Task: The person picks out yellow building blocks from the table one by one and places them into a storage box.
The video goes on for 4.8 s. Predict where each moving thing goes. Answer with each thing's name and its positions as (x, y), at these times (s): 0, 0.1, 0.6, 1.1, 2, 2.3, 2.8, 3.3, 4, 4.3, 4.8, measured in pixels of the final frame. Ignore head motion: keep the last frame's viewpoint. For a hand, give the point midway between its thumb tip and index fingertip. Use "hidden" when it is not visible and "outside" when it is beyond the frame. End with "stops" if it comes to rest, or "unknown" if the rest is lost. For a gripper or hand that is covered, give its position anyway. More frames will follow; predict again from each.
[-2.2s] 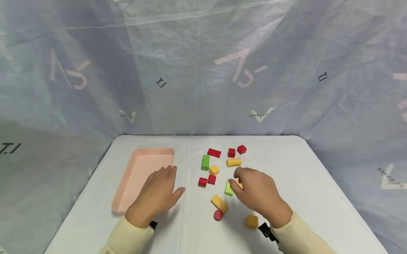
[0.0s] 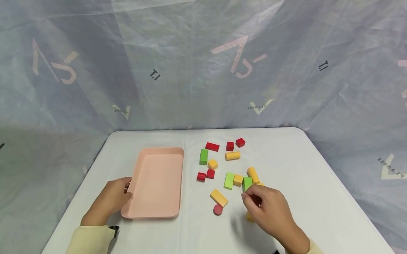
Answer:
pink plastic tray: (156, 182) (158, 183) (164, 187) stops
left hand: (132, 187) (134, 188) (140, 194) (141, 182) (141, 184) stops
right hand: (246, 199) (246, 200) (244, 201) (242, 203) (245, 200) (243, 199) (243, 200) (243, 202) (233, 203) (230, 202) (228, 200)

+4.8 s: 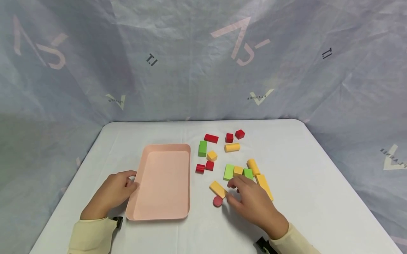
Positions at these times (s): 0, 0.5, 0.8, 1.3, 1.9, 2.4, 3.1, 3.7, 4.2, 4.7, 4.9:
right hand: (229, 192) (224, 189) (223, 188) (221, 188) stops

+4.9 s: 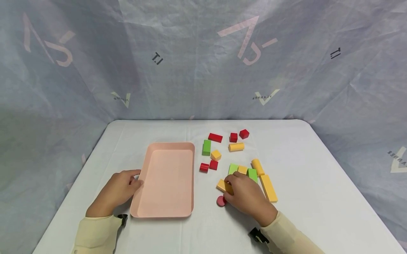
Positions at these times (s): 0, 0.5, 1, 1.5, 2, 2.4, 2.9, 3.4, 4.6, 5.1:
yellow rectangular block: (226, 188) (226, 187) (224, 188) (223, 185) (220, 185) (218, 184) (213, 185) (210, 185) (203, 183) (197, 184)
right hand: (225, 190) (225, 190) (223, 190) (223, 187) (220, 186) (218, 185) (213, 186) (210, 186) (203, 183) (196, 185)

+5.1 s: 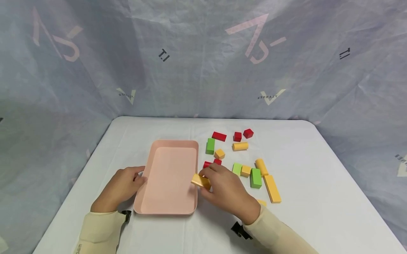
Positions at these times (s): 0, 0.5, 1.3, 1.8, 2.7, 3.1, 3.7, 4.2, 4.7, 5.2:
yellow rectangular block: (201, 182) (197, 184) (192, 187) (188, 186) (185, 190) (184, 191) (184, 194) (184, 195) stops
right hand: (201, 184) (197, 186) (192, 188) (189, 188) (185, 191) (184, 193) (185, 195) stops

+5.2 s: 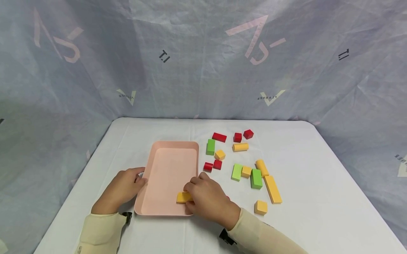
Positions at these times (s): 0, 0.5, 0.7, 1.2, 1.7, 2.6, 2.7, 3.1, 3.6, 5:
right hand: (188, 198) (189, 197) (189, 195) (194, 186) (199, 180) (209, 175) (210, 175) (218, 171) (227, 165) (255, 151)

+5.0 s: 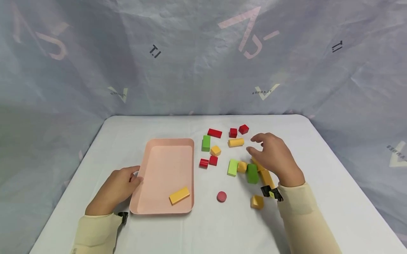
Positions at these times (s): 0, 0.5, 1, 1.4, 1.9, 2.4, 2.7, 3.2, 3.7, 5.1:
yellow cylinder block: (258, 163) (258, 163) (258, 163) (258, 163) (256, 159) (256, 158) (256, 158) (257, 158) (259, 156) (253, 148)
right hand: (250, 147) (258, 147) (260, 152) (258, 156) (256, 158) (255, 160) (255, 160) (255, 160) (257, 159) (250, 148)

